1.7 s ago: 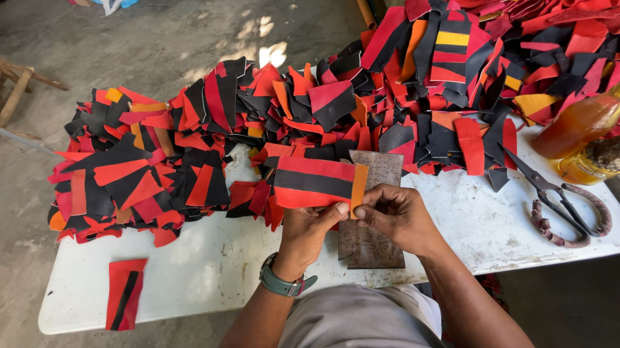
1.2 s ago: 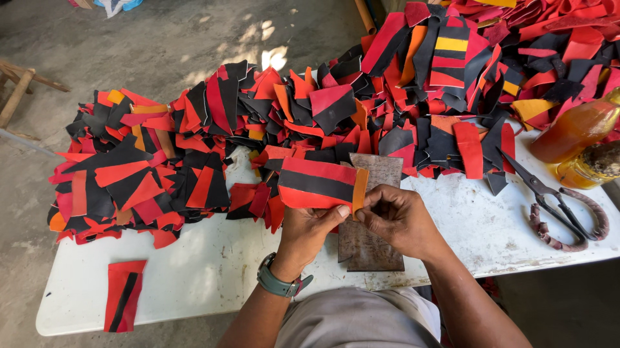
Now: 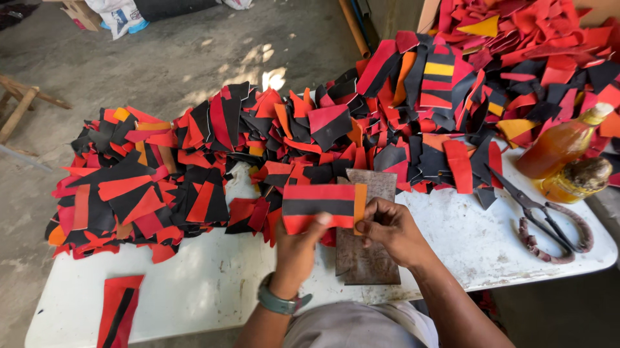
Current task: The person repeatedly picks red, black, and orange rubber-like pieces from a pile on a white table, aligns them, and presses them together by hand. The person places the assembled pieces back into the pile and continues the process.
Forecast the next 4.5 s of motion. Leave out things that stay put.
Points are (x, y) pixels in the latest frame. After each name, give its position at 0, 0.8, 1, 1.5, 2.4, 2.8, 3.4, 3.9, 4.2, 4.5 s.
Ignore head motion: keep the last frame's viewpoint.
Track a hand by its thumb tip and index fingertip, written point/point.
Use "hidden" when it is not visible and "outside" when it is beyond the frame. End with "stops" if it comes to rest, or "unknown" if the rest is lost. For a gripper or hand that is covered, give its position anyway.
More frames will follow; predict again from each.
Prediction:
red and black striped piece with orange end strip: (323, 206) (361, 209) (360, 209) (360, 215) (130, 305) (119, 308) stops
brown rectangular board: (368, 237) (368, 237) (368, 237) (368, 237) (391, 215) (429, 243) (456, 255) (448, 255) (448, 255) (443, 253)
crimson and black piece with red triangle: hidden hidden hidden hidden hidden (282, 212) (286, 210) (287, 209) (242, 204) (244, 221)
left hand: (324, 216)/(323, 202) (336, 216)/(334, 209) (334, 217)/(332, 211) (349, 226)/(342, 205) (150, 311)/(120, 321) (227, 252)/(211, 244) (295, 228)/(282, 214) (286, 218)/(283, 215) (232, 210)/(229, 206) (227, 230)/(224, 224)
right hand: (360, 224)/(363, 222) (388, 222)/(388, 217) (392, 221)/(393, 217) (396, 224)/(398, 216) (420, 206)/(424, 189) (463, 229)/(452, 199) (486, 248)/(504, 224) (305, 260)/(300, 225) (303, 264)/(297, 226) (404, 241)/(420, 213)

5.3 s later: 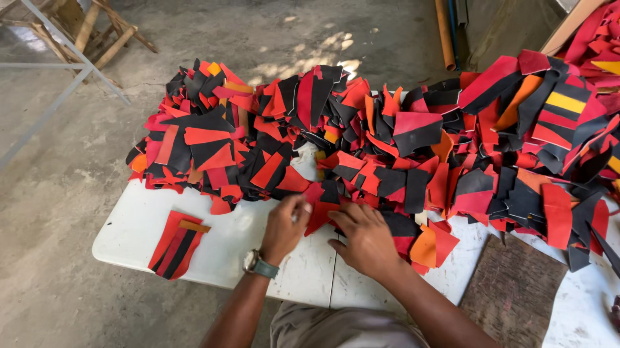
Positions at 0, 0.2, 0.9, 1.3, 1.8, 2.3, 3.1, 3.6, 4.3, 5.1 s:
brown rectangular board: (512, 295) (512, 295) (512, 295) (501, 290) (496, 296) (508, 284) (412, 212) (396, 218) (415, 200) (405, 211)
crimson and black piece with red triangle: (320, 205) (312, 203) (318, 196) (359, 224) (316, 229) (300, 228) (383, 246) (422, 234) (395, 235) (391, 229)
left hand: (313, 206)/(308, 196) (307, 193)/(313, 181) (327, 194)/(317, 188) (365, 232)/(369, 225) (319, 240)/(324, 231) (306, 234)/(307, 216) (361, 255)/(395, 253) (398, 340)/(421, 317) (368, 227)/(363, 220) (361, 232)/(379, 227)
right hand: (333, 244)/(330, 214) (319, 224)/(309, 207) (416, 157)/(420, 155) (462, 284)/(497, 239) (499, 295)/(550, 246) (507, 272)/(530, 255) (416, 232)/(380, 227) (444, 223)/(423, 198) (435, 246)/(439, 209) (421, 214)/(422, 200)

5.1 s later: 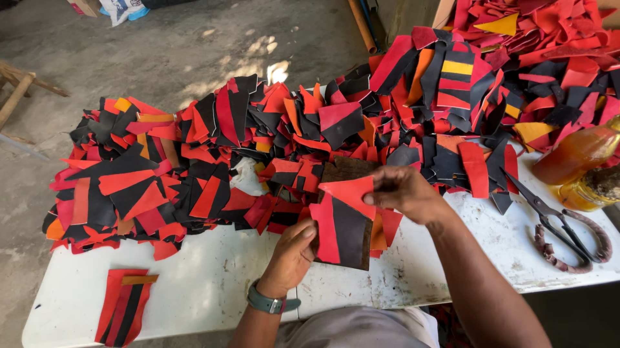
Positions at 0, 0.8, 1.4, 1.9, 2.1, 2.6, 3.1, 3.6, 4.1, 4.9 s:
crimson and black piece with red triangle: (344, 220) (351, 220) (348, 210) (353, 208) (352, 208) (353, 209) (353, 207) (360, 203) (344, 196) (332, 201)
left hand: (315, 233)/(332, 223) (332, 227)/(337, 237) (329, 191)/(328, 168) (334, 238)/(329, 217) (346, 248)/(343, 216) (346, 248)/(356, 222) (344, 251)/(355, 219) (348, 245)/(361, 239) (352, 215)/(349, 201) (346, 209)/(344, 202)
right hand: (369, 198)/(368, 184) (400, 141)/(362, 170) (377, 222)/(384, 235) (381, 222)/(392, 233) (383, 220)/(392, 230) (407, 195)/(394, 228) (383, 229)/(395, 236) (387, 215)/(387, 215) (372, 221)/(367, 198) (358, 209)/(354, 199)

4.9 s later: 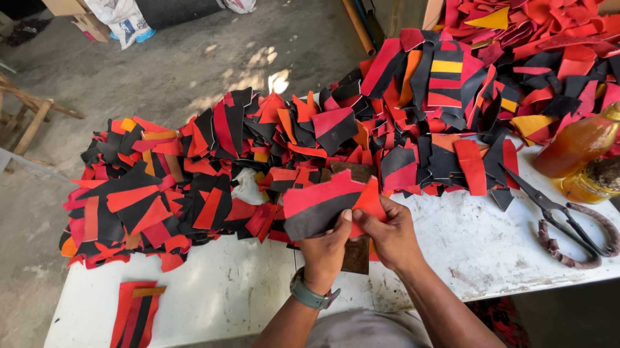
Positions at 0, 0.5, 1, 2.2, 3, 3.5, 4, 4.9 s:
crimson and black piece with red triangle: (331, 206) (346, 243) (356, 244) (429, 252) (431, 251) (435, 248) (434, 248) (428, 248)
left hand: (346, 214)/(343, 207) (347, 242)/(350, 216) (362, 222)/(363, 214) (428, 236)/(425, 205) (420, 275)/(437, 260) (428, 275)/(439, 258) (425, 273)/(437, 255) (421, 269)/(433, 258)
right hand: (358, 213)/(353, 203) (367, 245)/(360, 236) (381, 218)/(377, 215) (450, 245)/(463, 206) (454, 243)/(449, 238) (452, 236)/(447, 233) (452, 223)/(449, 219) (443, 254)/(444, 226)

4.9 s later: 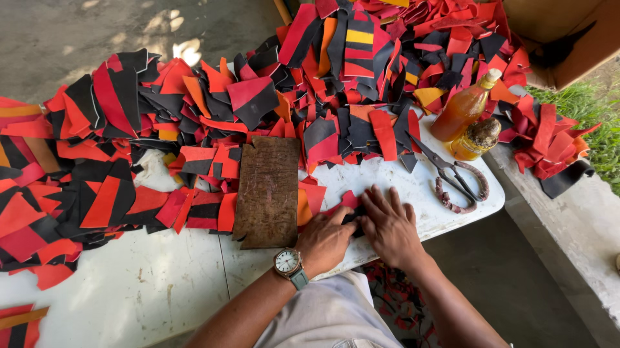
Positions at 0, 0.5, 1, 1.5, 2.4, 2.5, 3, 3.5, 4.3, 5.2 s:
crimson and black piece with red triangle: (353, 215) (351, 216) (354, 219) (346, 216) (325, 217) (327, 218) (342, 223) (342, 229) (348, 224) (349, 223)
left hand: (347, 235)/(357, 223) (345, 239)/(354, 234) (346, 240)/(355, 231) (340, 232)/(328, 199) (328, 197)/(318, 201) (332, 197)/(321, 202) (345, 203)/(327, 212) (347, 218)/(338, 191) (353, 246)/(346, 236) (353, 243)/(349, 215)
right hand: (365, 218)/(365, 193) (363, 225)/(363, 197) (368, 202)/(364, 198) (356, 242)/(362, 225) (342, 194)/(336, 199) (345, 195)/(339, 201) (357, 204)/(347, 202) (369, 209)/(370, 190) (355, 204)/(355, 201) (386, 177)/(384, 172)

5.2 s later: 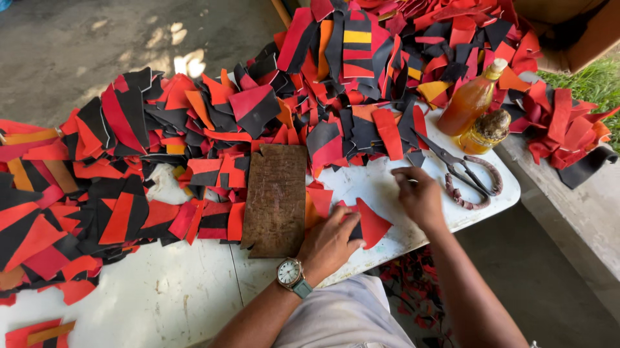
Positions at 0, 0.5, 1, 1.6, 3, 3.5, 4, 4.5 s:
crimson and black piece with red triangle: (359, 224) (351, 226) (355, 234) (358, 234) (351, 223) (338, 207) (329, 215) (318, 221)
left hand: (365, 244)/(359, 216) (356, 210)/(349, 194) (350, 227)/(347, 207) (354, 234)/(351, 222) (356, 214)/(356, 195) (339, 208)/(348, 191) (322, 201)/(322, 188) (314, 207)/(309, 201)
right hand: (395, 175)/(392, 170) (377, 219)/(373, 193) (373, 209)/(368, 206) (368, 211)/(365, 211) (368, 204)/(368, 198) (351, 197)/(355, 193) (359, 189)/(352, 181) (332, 203)/(330, 197)

